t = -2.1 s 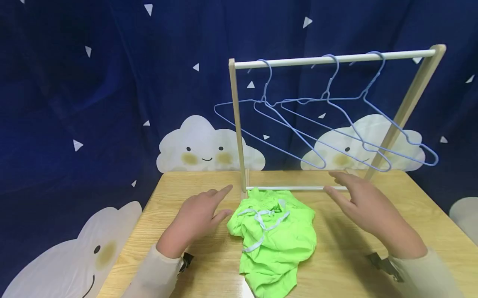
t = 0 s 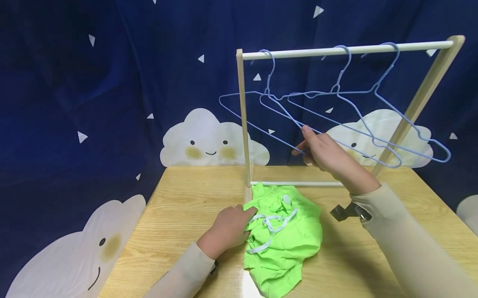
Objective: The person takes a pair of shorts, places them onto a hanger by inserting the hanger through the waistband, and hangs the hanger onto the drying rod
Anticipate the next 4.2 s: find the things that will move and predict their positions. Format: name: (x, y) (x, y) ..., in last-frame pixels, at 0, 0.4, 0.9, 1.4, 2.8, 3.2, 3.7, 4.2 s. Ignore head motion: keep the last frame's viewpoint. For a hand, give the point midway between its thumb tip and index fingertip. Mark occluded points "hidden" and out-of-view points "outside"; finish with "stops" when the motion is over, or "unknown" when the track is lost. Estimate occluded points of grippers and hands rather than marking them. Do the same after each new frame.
blue wire hanger: (270, 117) (273, 99) (289, 105) (286, 107) (273, 104) (267, 115) stops
right hand: (302, 140) (307, 134) (322, 145) (318, 145) (304, 136) (297, 141) (303, 140) (289, 190)

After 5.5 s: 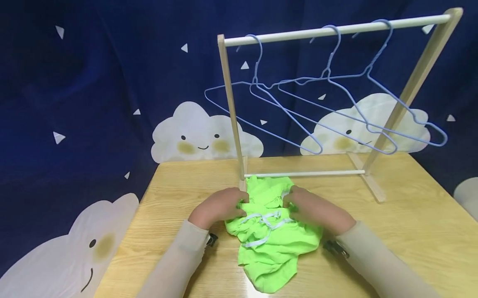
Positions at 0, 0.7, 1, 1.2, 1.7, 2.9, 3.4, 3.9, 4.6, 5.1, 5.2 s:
neon green shorts: (272, 231) (268, 229) (271, 228) (273, 228) (273, 221) (274, 218) (268, 227) (268, 233) stops
left hand: (246, 213) (226, 199) (219, 198) (213, 197) (204, 180) (191, 181) (204, 184) (215, 192) stops
right hand: (291, 212) (308, 196) (316, 195) (321, 196) (321, 203) (324, 192) (310, 206) (315, 139) (292, 100) (286, 121) (285, 124)

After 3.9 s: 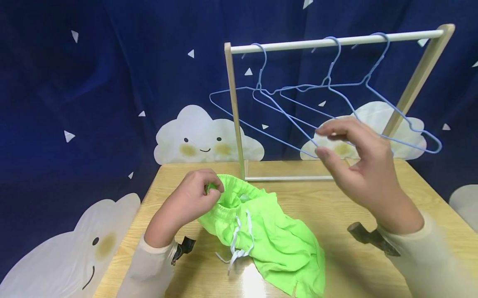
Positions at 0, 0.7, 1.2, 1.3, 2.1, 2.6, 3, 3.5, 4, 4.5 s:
neon green shorts: (269, 233) (266, 234) (266, 234) (265, 235) (264, 233) (262, 230) (263, 230) (262, 228) (259, 226) (259, 230)
blue wire hanger: (261, 111) (261, 111) (261, 112) (261, 112) (286, 95) (315, 116) (329, 123) (307, 160) (297, 173) (290, 181)
left hand: (219, 193) (220, 195) (220, 194) (219, 194) (217, 192) (216, 184) (217, 182) (212, 177) (206, 175) (212, 179)
right hand: (316, 142) (294, 106) (288, 125) (287, 128) (311, 120) (334, 149) (351, 160) (339, 180) (336, 186) (328, 191)

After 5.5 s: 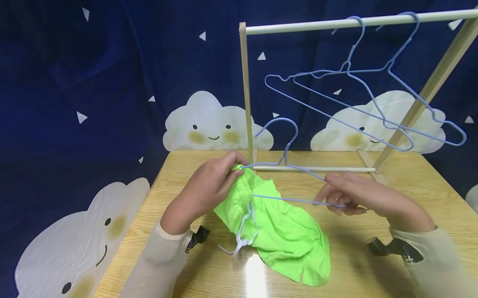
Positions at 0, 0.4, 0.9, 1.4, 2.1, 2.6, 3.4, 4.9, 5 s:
neon green shorts: (273, 228) (265, 229) (261, 232) (258, 231) (254, 235) (250, 233) (262, 223) (268, 207) (269, 208)
blue wire hanger: (284, 182) (273, 187) (267, 190) (264, 193) (273, 202) (272, 202) (248, 179) (239, 174) (240, 175)
left hand: (247, 170) (251, 172) (253, 175) (248, 177) (259, 184) (256, 181) (232, 169) (225, 165) (226, 165)
right hand: (325, 190) (314, 196) (305, 200) (318, 183) (266, 227) (267, 233) (285, 205) (332, 174) (329, 175)

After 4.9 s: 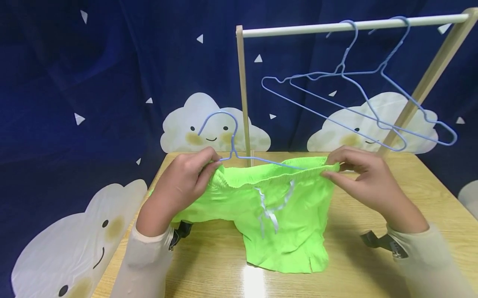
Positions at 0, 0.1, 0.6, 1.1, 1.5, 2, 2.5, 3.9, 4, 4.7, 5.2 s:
neon green shorts: (265, 207) (266, 208) (265, 211) (272, 222) (271, 220) (277, 221) (284, 212) (286, 204) stops
blue wire hanger: (236, 174) (238, 175) (244, 177) (273, 191) (274, 190) (282, 187) (293, 178) (290, 162) (289, 163) (292, 165) (293, 161)
left hand: (222, 166) (224, 166) (229, 170) (257, 183) (259, 183) (255, 181) (247, 177) (232, 159) (230, 158) (233, 160) (230, 156)
right hand: (328, 173) (325, 175) (317, 170) (298, 184) (296, 186) (305, 186) (320, 176) (337, 163) (335, 163) (329, 164) (336, 160)

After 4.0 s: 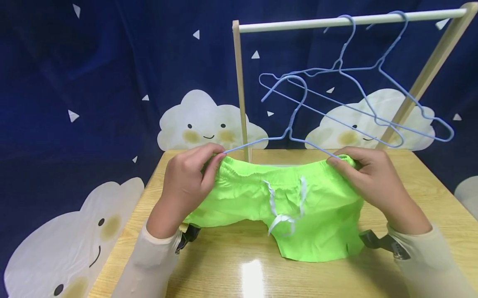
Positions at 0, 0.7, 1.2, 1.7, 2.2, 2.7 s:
neon green shorts: (282, 201) (283, 202) (281, 201) (284, 191) (330, 164) (319, 120)
blue wire hanger: (286, 160) (289, 162) (290, 158) (296, 148) (357, 100) (321, 61)
left hand: (226, 155) (230, 157) (227, 154) (224, 141) (229, 149) (239, 166)
right hand: (332, 160) (326, 161) (333, 157) (341, 151) (399, 116) (365, 63)

